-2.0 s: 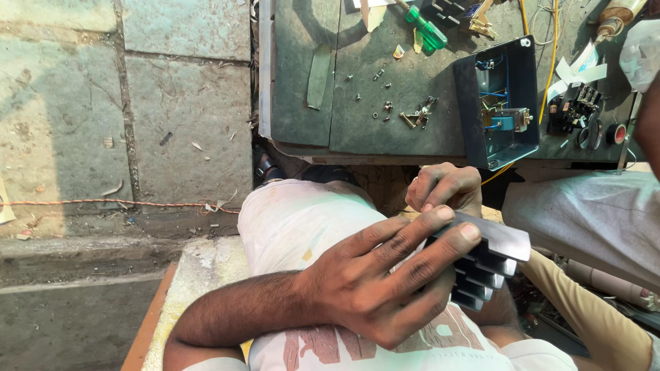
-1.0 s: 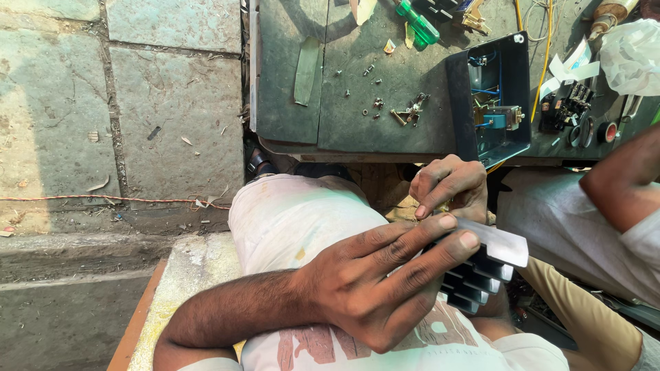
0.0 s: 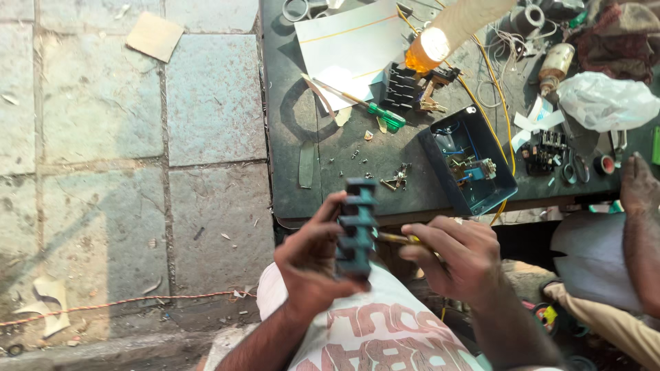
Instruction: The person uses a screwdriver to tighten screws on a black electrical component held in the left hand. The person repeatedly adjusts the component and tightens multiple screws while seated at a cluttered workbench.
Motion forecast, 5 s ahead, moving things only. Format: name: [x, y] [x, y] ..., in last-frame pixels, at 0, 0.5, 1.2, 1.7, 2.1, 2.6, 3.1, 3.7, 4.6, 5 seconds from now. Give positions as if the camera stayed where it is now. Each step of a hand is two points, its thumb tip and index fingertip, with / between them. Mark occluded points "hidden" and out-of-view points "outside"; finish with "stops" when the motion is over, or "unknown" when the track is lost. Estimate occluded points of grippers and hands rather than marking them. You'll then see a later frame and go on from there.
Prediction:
black plastic terminal block: [357, 229] [337, 198] [336, 204] [331, 201] [334, 202] [356, 192] [405, 187] [424, 194] [408, 202] [403, 201]
yellow-handled screwdriver: [410, 240] [402, 226] [387, 224] [384, 218] [385, 218] [436, 204] [447, 205] [472, 203] [484, 218] [472, 215]
left hand: [367, 287]/[345, 226] [319, 241]/[321, 209] [311, 237]/[331, 202] [310, 235]/[323, 204] [316, 231]/[327, 208] [332, 215]/[349, 192] [393, 208]/[400, 192] [412, 217]/[417, 189] [401, 234]/[396, 198] [400, 238]/[394, 210]
right hand: [401, 247]/[411, 227] [408, 242]/[408, 220] [390, 245]/[399, 217] [384, 236]/[416, 225] [379, 231]/[409, 224] [427, 216]/[435, 199] [437, 210]/[441, 192] [462, 209]/[466, 196] [499, 237]/[485, 217] [479, 225]/[477, 208]

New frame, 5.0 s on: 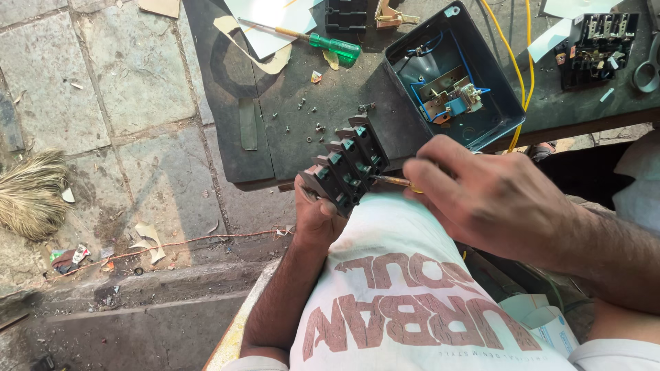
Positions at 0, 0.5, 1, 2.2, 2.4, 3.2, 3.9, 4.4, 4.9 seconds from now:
black plastic terminal block: [345, 165] [348, 162] [345, 160] [347, 155] [344, 151] [338, 146] [352, 148] [351, 153] [353, 155]
yellow-handled screwdriver: [407, 183] [404, 179] [397, 177] [391, 170] [386, 166] [392, 163] [392, 166] [393, 172] [395, 175]
left hand: [326, 212]/[344, 173] [327, 210]/[346, 172] [326, 202]/[342, 168] [321, 201]/[340, 164] [321, 196]/[333, 160] [324, 182]/[328, 155] [343, 189]/[339, 162] [355, 188]/[343, 170] [341, 192]/[345, 173]
right hand: [415, 196]/[418, 172] [415, 198]/[439, 180] [405, 200]/[443, 187] [407, 189]/[410, 159] [405, 173]/[433, 174] [406, 187]/[419, 170] [420, 188]/[414, 171] [406, 194]/[410, 176] [434, 186]/[417, 167]

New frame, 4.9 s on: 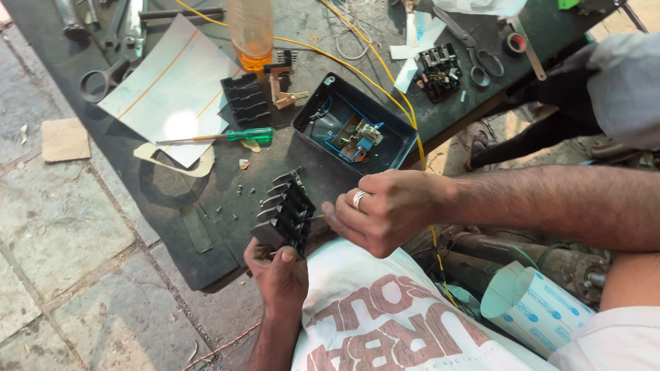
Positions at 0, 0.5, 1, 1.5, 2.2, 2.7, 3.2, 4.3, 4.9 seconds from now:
black plastic terminal block: [285, 213] [282, 210] [277, 214] [281, 220] [302, 225] [291, 215] [279, 215] [280, 234] [293, 236]
yellow-handled screwdriver: [320, 216] [324, 209] [334, 215] [315, 231] [384, 211] [364, 212] [344, 214] [328, 224] [322, 226]
left hand: [286, 249]/[285, 231] [267, 257]/[279, 212] [256, 254]/[281, 206] [257, 260]/[288, 199] [296, 277]/[301, 218] [278, 262]/[297, 208] [238, 237]/[289, 185] [251, 251]/[272, 192] [286, 259]/[283, 199]
right hand: [354, 212]/[333, 203] [341, 229]/[337, 203] [361, 222]/[319, 210] [363, 224]/[326, 220] [362, 217]/[364, 201] [346, 237]/[322, 207] [354, 221]/[318, 218] [346, 242]/[331, 218] [355, 225]/[334, 213]

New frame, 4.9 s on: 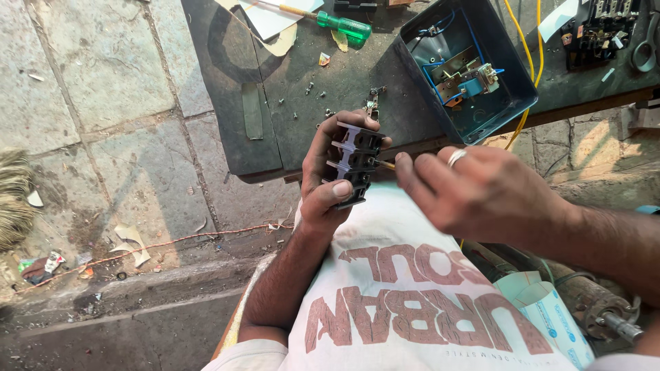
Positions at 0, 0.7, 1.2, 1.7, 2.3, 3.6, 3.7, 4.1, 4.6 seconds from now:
black plastic terminal block: [356, 164] [349, 159] [347, 149] [320, 145] [308, 139] [255, 171] [255, 171] [261, 170] [287, 156]
yellow-handled screwdriver: [390, 166] [387, 159] [396, 156] [378, 142] [367, 138] [327, 137] [315, 128] [310, 128] [293, 128]
left hand: [343, 185]/[357, 119] [338, 183]/[354, 116] [344, 184]/[356, 116] [313, 169]/[325, 103] [303, 150]/[299, 113] [240, 186]/[234, 139] [239, 186]/[236, 138] [243, 189]/[241, 139] [270, 168]/[272, 125]
right hand: [428, 179]/[411, 157] [420, 172]/[416, 154] [446, 157]/[420, 142] [407, 166]/[398, 134] [363, 154]/[350, 128] [339, 174]/[307, 130] [338, 174]/[306, 136] [340, 149]/[307, 137] [404, 113]/[395, 98]

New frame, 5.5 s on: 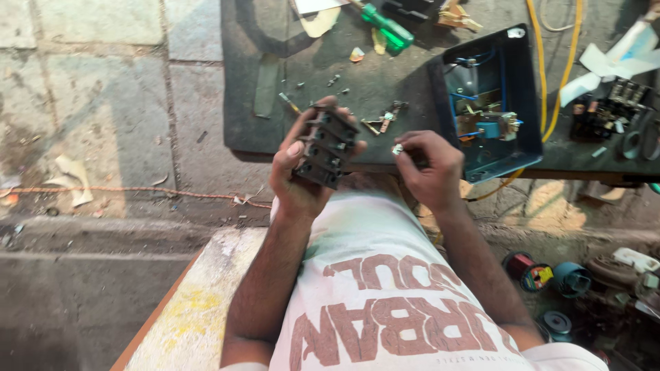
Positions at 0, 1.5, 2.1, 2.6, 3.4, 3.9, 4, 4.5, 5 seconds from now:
black plastic terminal block: [325, 147] [368, 140] [366, 141] [374, 152] [366, 156] [367, 161] [368, 161] [371, 146] [378, 145]
small metal contact clip: [397, 149] [411, 155] [418, 143] [413, 148] [396, 149] [396, 150] [397, 151] [403, 149] [399, 167]
left hand: [296, 148]/[329, 100] [366, 154]/[339, 129] [369, 164]/[336, 140] [389, 175]/[347, 153] [377, 180]/[338, 156] [378, 183]/[340, 157] [378, 184]/[340, 157] [363, 167]/[343, 127] [357, 153]/[361, 99]
right hand: [396, 147]/[405, 144] [414, 166]/[422, 149] [418, 156]/[432, 146] [424, 158]/[451, 136] [410, 158]/[466, 133] [407, 154]/[466, 131] [408, 154]/[467, 133] [409, 177]/[438, 144] [408, 189]/[416, 150]

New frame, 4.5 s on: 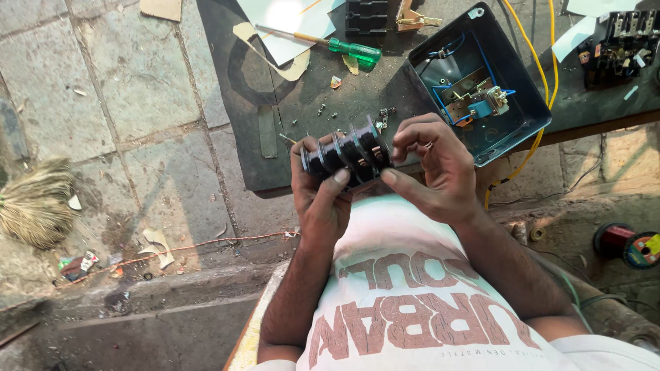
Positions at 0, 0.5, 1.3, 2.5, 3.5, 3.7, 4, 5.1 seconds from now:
black plastic terminal block: [346, 156] [354, 152] [376, 204] [315, 153] [249, 163] [254, 163] [269, 165] [306, 154]
small metal contact clip: [376, 150] [378, 168] hidden hidden hidden hidden hidden hidden
small metal screw: hidden hidden hidden hidden [331, 138] [322, 136] [309, 134] [303, 194]
left hand: [342, 176]/[318, 146] [334, 165]/[330, 118] [367, 169]/[373, 123] [326, 228]/[300, 208] [248, 214]/[246, 203] [247, 211]/[246, 196] [250, 202]/[254, 178] [283, 193]/[292, 185]
right hand: [387, 174]/[401, 138] [393, 185]/[393, 148] [397, 242]/[392, 163] [352, 218]/[343, 62] [339, 127]/[337, 120] [324, 137]/[326, 132] [310, 138]/[309, 132] [312, 200]/[307, 191]

